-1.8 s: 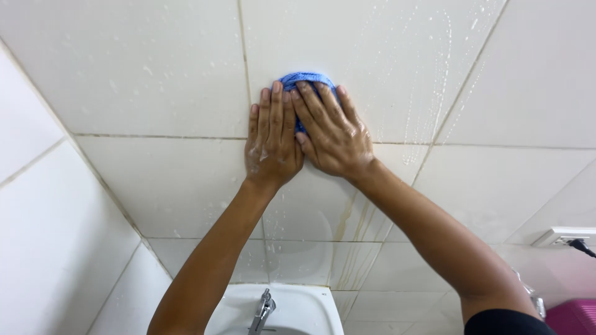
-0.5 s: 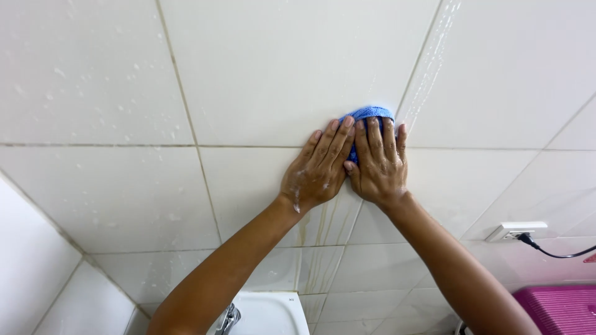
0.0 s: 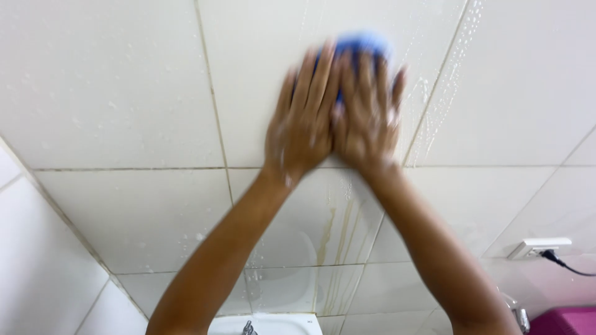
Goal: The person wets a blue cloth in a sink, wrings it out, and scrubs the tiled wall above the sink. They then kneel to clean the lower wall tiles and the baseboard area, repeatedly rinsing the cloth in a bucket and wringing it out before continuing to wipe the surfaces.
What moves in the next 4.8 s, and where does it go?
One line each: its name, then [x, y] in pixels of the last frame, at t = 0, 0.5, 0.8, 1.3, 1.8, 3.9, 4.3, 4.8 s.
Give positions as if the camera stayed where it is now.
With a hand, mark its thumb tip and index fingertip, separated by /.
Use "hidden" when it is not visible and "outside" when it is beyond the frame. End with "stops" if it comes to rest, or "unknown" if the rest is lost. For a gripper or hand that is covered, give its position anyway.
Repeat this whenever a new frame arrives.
blue cloth: [352, 61] [331, 103] [321, 124] [386, 104] [338, 141] hidden [318, 237] [343, 263]
left hand: [332, 117]/[331, 76] [307, 40]/outside [318, 147]/[309, 110] [363, 156]/[365, 123] [346, 178]/[343, 147] [293, 244]/[287, 224] [315, 257]/[306, 238] [334, 277]/[332, 261]

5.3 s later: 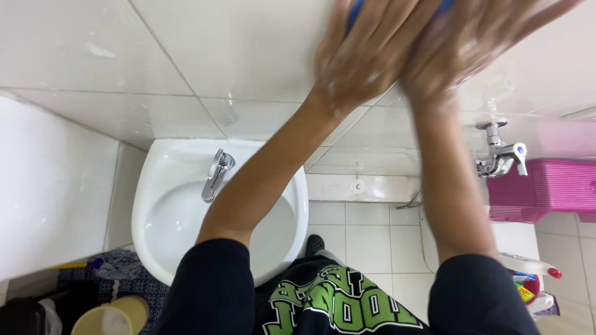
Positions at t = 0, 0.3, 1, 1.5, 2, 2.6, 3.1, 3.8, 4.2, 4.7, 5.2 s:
blue cloth: [400, 9] [337, 74] [306, 86] [283, 119] [315, 139] [336, 110] [380, 97] [377, 104] [341, 127] [343, 120] [312, 124]
left hand: [379, 50]/[407, 16] [326, 96]/[328, 72] [301, 107]/[290, 85] [295, 142]/[282, 118] [294, 145]/[290, 127] [307, 133]/[302, 120] [307, 136]/[303, 122] [306, 139]/[303, 125] [304, 138]/[301, 125] [305, 142]/[302, 124] [306, 142]/[298, 125]
right hand: [430, 33]/outside [333, 92]/[332, 70] [298, 98]/[294, 88] [283, 129]/[288, 117] [318, 139]/[326, 144] [356, 103]/[349, 103] [393, 99]/[396, 98] [392, 103]/[391, 101] [351, 126]/[348, 125] [351, 117]/[353, 126] [321, 123]/[325, 124]

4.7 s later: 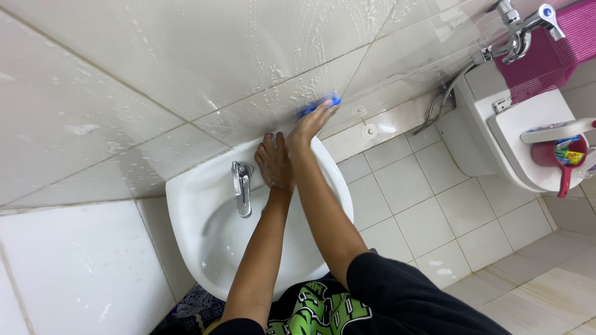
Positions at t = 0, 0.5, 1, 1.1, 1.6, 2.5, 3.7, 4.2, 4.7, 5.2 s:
blue cloth: [319, 106] [290, 125] [309, 114] [303, 114] [326, 84] [312, 105] [349, 150] [328, 82] [337, 98] [327, 136]
left hand: [289, 148]/[278, 133] [290, 148]/[275, 135] [283, 147]/[275, 135] [283, 148]/[274, 136] [282, 150]/[272, 138] [298, 159]/[279, 144] [361, 215]/[336, 193] [367, 203]/[343, 196] [370, 212]/[360, 220] [376, 223]/[371, 228]
right hand: [325, 102]/[334, 106] [297, 121]/[303, 118] [326, 100]/[314, 98] [312, 105]/[306, 106] [312, 89]/[327, 75] [315, 115]/[289, 124] [346, 149]/[347, 142] [323, 89]/[311, 90] [338, 107]/[340, 108] [339, 135]/[331, 138]

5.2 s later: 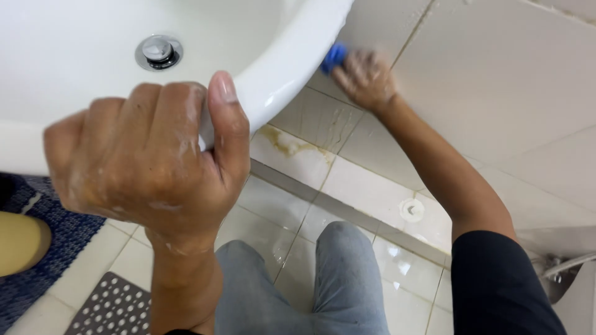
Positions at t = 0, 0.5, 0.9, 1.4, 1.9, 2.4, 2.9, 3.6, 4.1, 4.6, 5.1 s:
blue cloth: [335, 59] [347, 54] [429, 22] [290, 135] [304, 70] [335, 103] [305, 134] [357, 134] [394, 222] [252, 130] [327, 186]
left hand: [202, 81]/[193, 118] [223, 130]/[213, 126] [320, 194]/[311, 158] [302, 139]/[304, 130] [312, 74]/[285, 67] [342, 110]/[312, 95] [294, 124]/[303, 137] [336, 136]/[348, 144] [280, 171]/[281, 173] [258, 179]/[263, 178] [282, 185]/[281, 186]
right hand: [349, 77]/[336, 67] [331, 76]/[319, 63] [429, 62]/[421, 32] [309, 156]/[304, 133] [305, 232]/[308, 216] [300, 252]/[304, 232] [306, 260]/[308, 255] [366, 155]/[357, 136] [391, 224]/[400, 217] [260, 128]/[261, 119] [315, 187]/[325, 173]

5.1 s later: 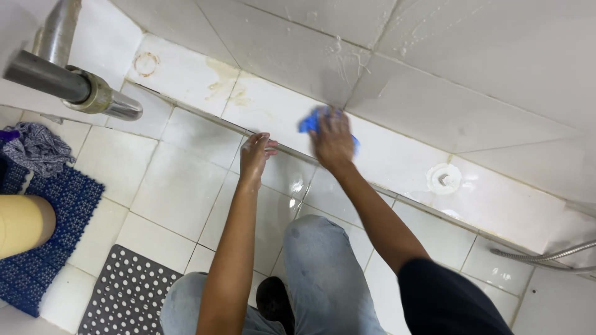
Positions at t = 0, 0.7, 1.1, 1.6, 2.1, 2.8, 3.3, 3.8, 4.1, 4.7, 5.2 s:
blue cloth: [321, 126] [368, 124] [327, 48] [274, 20] [286, 3] outside outside outside [343, 9] [359, 79] [331, 129]
left hand: [265, 135]/[267, 135] [276, 138]/[280, 135] [271, 130]/[276, 125] [253, 145]/[260, 141] [262, 141]/[268, 137] [301, 7]/outside outside [244, 107]/[195, 74] [244, 107]/[204, 76] [158, 158]/[150, 146] [60, 325]/[65, 316]
right hand: [307, 130]/[317, 110] [370, 138]/[363, 125] [304, 77]/[282, 51] [291, 58]/[275, 40] unknown

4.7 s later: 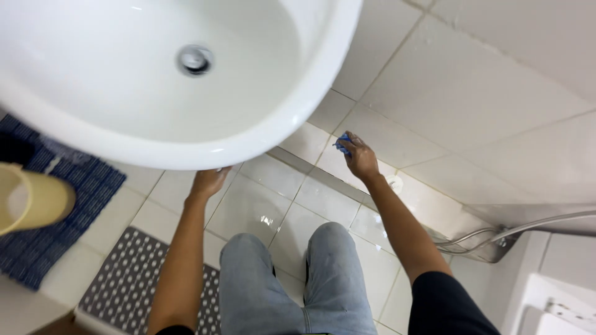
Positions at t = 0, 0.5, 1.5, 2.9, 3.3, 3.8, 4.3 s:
blue cloth: [344, 143] [334, 172] [26, 138] [26, 138] [99, 168] [88, 170] [83, 176]
left hand: [231, 162]/[221, 153] [125, 259]/[116, 257] outside [90, 181]/[88, 182] [123, 182]/[120, 181] [128, 174]/[132, 179] [122, 180]/[119, 184]
right hand: [347, 153]/[341, 143] [306, 169]/[306, 157] outside [105, 170]/[99, 159] [150, 177]/[138, 166] [111, 178]/[120, 178] [118, 184]/[119, 177]

